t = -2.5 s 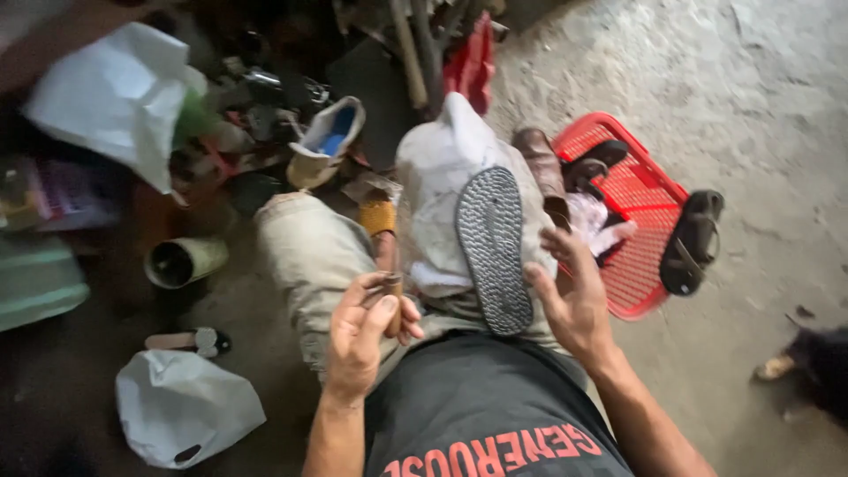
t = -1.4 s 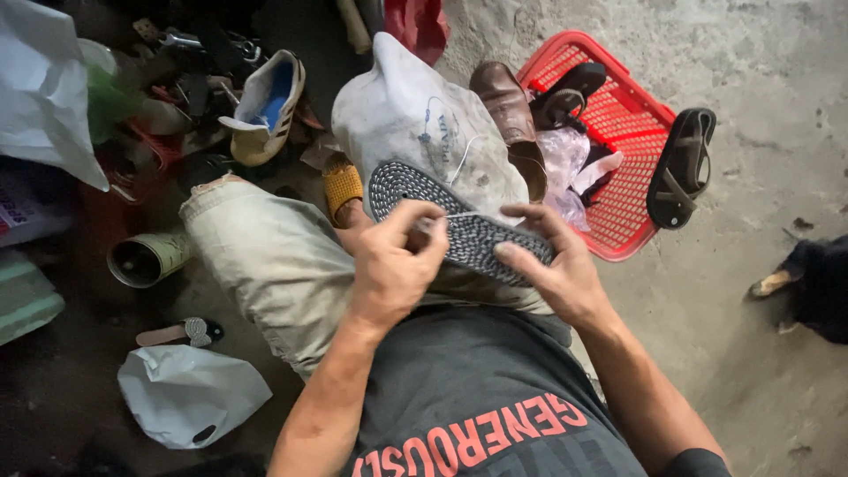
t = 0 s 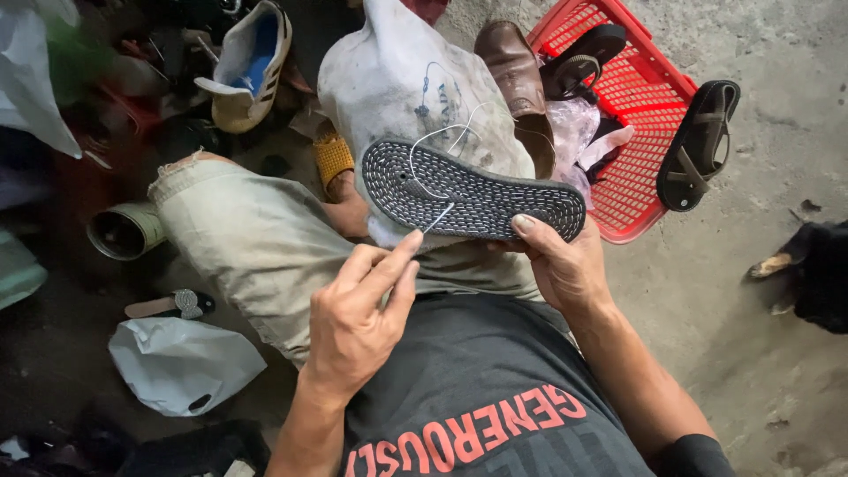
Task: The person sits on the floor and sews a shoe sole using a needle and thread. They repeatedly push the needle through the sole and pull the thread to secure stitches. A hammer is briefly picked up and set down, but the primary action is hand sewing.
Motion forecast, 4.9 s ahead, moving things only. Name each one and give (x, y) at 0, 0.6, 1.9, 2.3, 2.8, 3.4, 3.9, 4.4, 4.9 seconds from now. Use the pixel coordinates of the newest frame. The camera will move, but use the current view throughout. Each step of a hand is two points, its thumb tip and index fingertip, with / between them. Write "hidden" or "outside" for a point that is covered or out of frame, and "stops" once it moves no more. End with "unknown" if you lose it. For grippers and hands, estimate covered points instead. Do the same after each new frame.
black shoe sole with white stitching: (470, 199) (473, 200) (351, 243) (343, 242) (344, 256) (345, 247) (364, 236) (378, 215) (440, 184)
sewing awl needle: (435, 221) (441, 215) (325, 253) (319, 252) (312, 251) (304, 249) (291, 255) (341, 273) hidden
white thread: (421, 146) (421, 146) (421, 146) (421, 146) (375, 246) (363, 218) (388, 239) (307, 157) (349, 136)
left hand: (412, 266)/(416, 233) (412, 255)/(425, 228) (323, 265)/(332, 243) (315, 244)/(318, 225) (312, 232)/(316, 239) (322, 243)/(305, 258) (302, 259)/(306, 281) (351, 263)/(357, 279) (353, 204)/(356, 201)
right hand: (519, 220)/(519, 203) (520, 221)/(525, 200) (396, 270)/(360, 237) (374, 290)/(353, 238) (419, 282)/(404, 286) (382, 234)/(356, 184) (419, 266)/(423, 269) (360, 318)/(349, 198) (486, 238)/(496, 240)

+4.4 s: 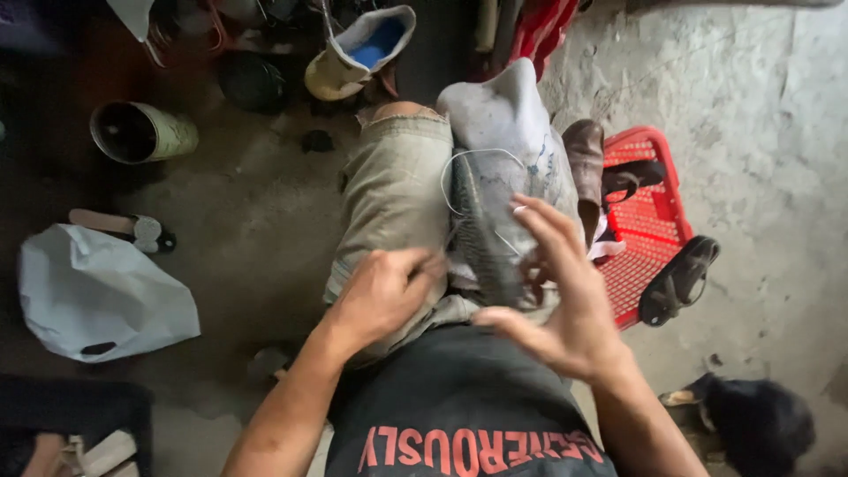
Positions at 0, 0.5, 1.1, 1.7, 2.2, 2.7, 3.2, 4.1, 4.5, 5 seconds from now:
black shoe sole with white stitching: (482, 232) (511, 226) (480, 240) (500, 238) (508, 237) (515, 238) (533, 245) (504, 219) (499, 238) (496, 232)
sewing awl needle: (421, 269) hidden hidden (434, 260) (450, 269) (475, 265) (466, 281) (446, 282) (526, 259) (541, 262)
white thread: (470, 159) (478, 156) (440, 224) (519, 223) (426, 245) (438, 246) (512, 253) (527, 257) (528, 266) (533, 265)
left hand: (441, 264)/(430, 280) (465, 213)/(468, 212) (346, 264)/(347, 232) (455, 248)/(466, 244) (469, 250)/(481, 243) (483, 249)/(496, 244) (483, 264)/(496, 261) (481, 283)/(469, 253) (509, 293)/(528, 255) (508, 296)/(526, 268)
right hand: (476, 317)/(513, 210) (564, 287)/(565, 292) (631, 221)/(663, 201) (552, 231)/(555, 233) (572, 332)/(521, 238) (578, 301)/(553, 270) (596, 237)/(586, 259) (550, 281)/(538, 245) (561, 291)/(549, 266) (564, 276)/(549, 267)

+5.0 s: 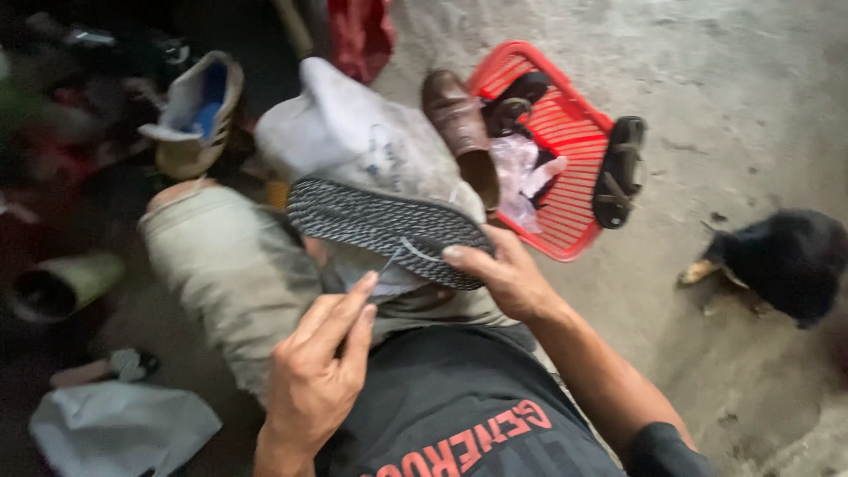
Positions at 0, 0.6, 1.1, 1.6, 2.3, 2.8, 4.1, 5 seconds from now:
black shoe sole with white stitching: (391, 229) (393, 227) (393, 228) (390, 230) (343, 244) (310, 283) (310, 287) (301, 285)
sewing awl needle: (388, 262) (396, 250) (397, 249) (390, 255) hidden hidden hidden (268, 334)
white thread: (421, 252) (426, 252) (426, 253) (443, 209) (443, 209) (389, 236) (341, 278) (298, 283)
left hand: (369, 312)/(374, 277) (378, 293)/(382, 260) (379, 292)/(383, 259) (360, 302)/(378, 265) (331, 291)/(349, 265) (273, 314)/(278, 318) (303, 302)/(286, 317) (289, 314)/(293, 302)
right hand: (447, 253)/(438, 246) (449, 246)/(440, 249) (446, 247)/(443, 253) (440, 259)/(439, 265) (381, 293)/(377, 251) (409, 228)/(399, 200) (359, 291)/(327, 252) (341, 373)/(322, 274)

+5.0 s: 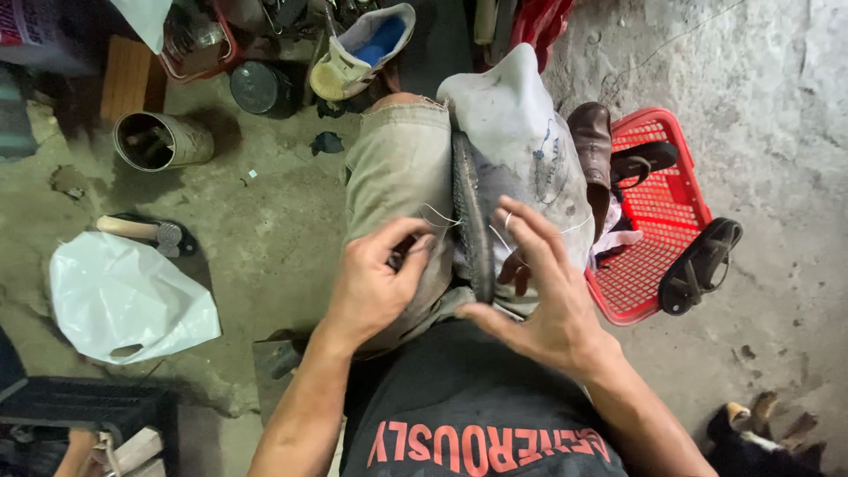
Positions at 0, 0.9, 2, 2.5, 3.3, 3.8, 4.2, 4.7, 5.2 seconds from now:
black shoe sole with white stitching: (472, 219) (502, 214) (505, 213) (516, 202) stops
sewing awl needle: (401, 252) (452, 256) (471, 272) (493, 277) (526, 214) (526, 215) (524, 217) (522, 215) (516, 217)
white thread: (444, 220) (475, 224) hidden hidden (516, 205) stops
left hand: (429, 243)/(434, 234) (468, 250)/(469, 246) (481, 251)/(501, 240) (494, 260)/(509, 235) (498, 251)/(521, 222) (492, 249)/(519, 223) (489, 251)/(517, 226) (489, 251)/(515, 225) (482, 252)/(510, 226)
right hand: (463, 313)/(504, 216) (517, 298)/(539, 266) (542, 299)/(542, 257) (543, 252)/(544, 256) (548, 235)/(546, 248) (552, 239)/(546, 254) (544, 242)/(545, 259) (542, 243)/(543, 256) (549, 247)/(553, 254)

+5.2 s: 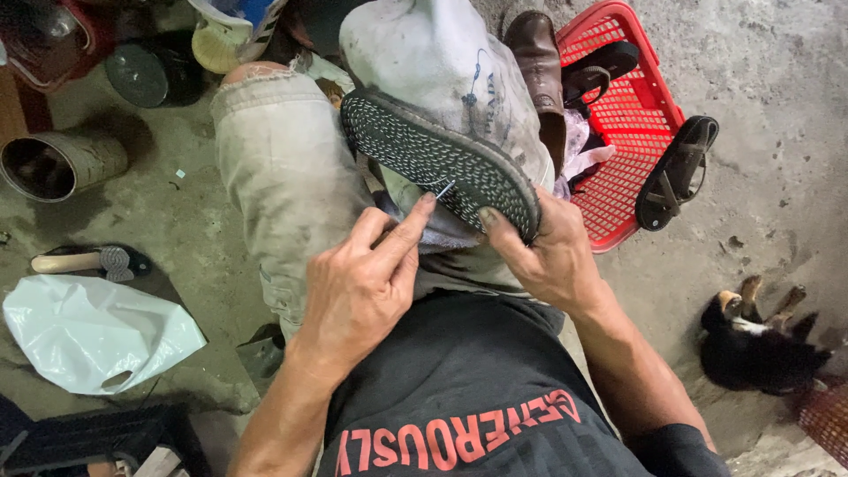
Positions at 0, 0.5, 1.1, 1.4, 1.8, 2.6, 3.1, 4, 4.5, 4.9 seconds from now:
black shoe sole with white stitching: (441, 162) (411, 179) (378, 200) (389, 198) (382, 199) (373, 203) (426, 173) (404, 190) (412, 189) (434, 175)
sewing awl needle: (443, 191) hidden hidden hidden (320, 225) (316, 259) (378, 239) (400, 290) (418, 311) (442, 299)
white thread: (438, 178) (438, 178) (438, 178) (539, 162) (413, 201) (346, 208) (400, 202) (427, 232) (417, 238) (448, 231)
left hand: (412, 240)/(437, 204) (372, 223)/(403, 193) (342, 222)/(342, 237) (358, 221)/(369, 216) (353, 245)/(299, 244) (347, 236)/(352, 234) (394, 230)/(380, 256) (431, 273)/(433, 265) (429, 290)/(429, 276) (450, 278)/(458, 267)
right hand: (492, 213)/(499, 220) (429, 250)/(445, 204) (435, 211)/(435, 208) (433, 202)/(412, 186) (444, 213)/(427, 161) (395, 301)/(404, 190) (476, 247)/(483, 220) (613, 176)/(580, 205) (452, 288)/(448, 211) (490, 272)/(508, 238)

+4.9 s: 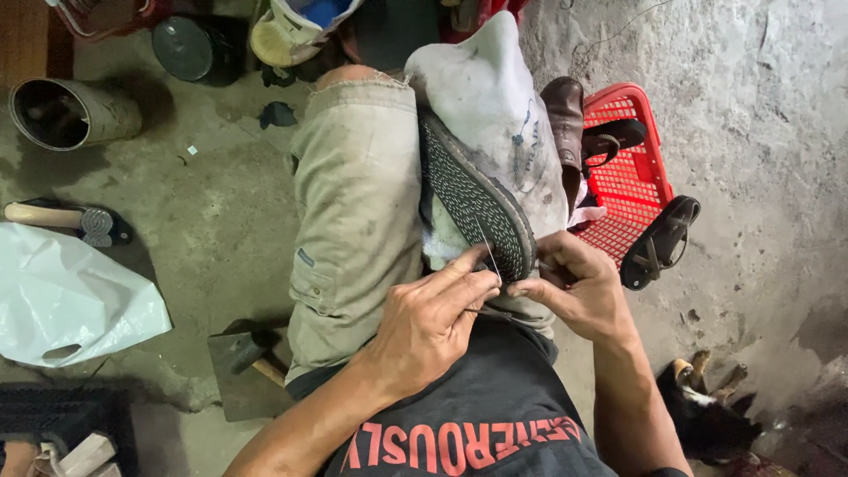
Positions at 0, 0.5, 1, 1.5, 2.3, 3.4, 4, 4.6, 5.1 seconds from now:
black shoe sole with white stitching: (478, 196) (494, 185) (489, 177) (488, 175) (455, 190) (446, 201) (444, 204) (463, 198) (468, 195)
sewing awl needle: (474, 309) (466, 302) (510, 208) (510, 203) (442, 205) (379, 231) (357, 260) (450, 287) (448, 234)
white thread: (488, 248) (491, 235) hidden hidden (568, 217) (456, 222) (489, 239) (454, 237) (460, 218)
left hand: (484, 291)/(496, 281) (479, 276)/(491, 270) (479, 251)/(497, 225) (479, 243)/(499, 218) (415, 225)/(442, 199) (418, 257)/(364, 233) (384, 250)/(377, 278) (461, 278)/(454, 292) (457, 233)/(456, 230)
right hand: (512, 294)/(533, 266) (545, 242)/(541, 230) (526, 212)/(535, 207) (524, 214)/(535, 210) (454, 281)/(487, 215) (485, 231)/(485, 183) (576, 329)/(559, 321) (484, 267)/(495, 248) (494, 262)/(511, 252)

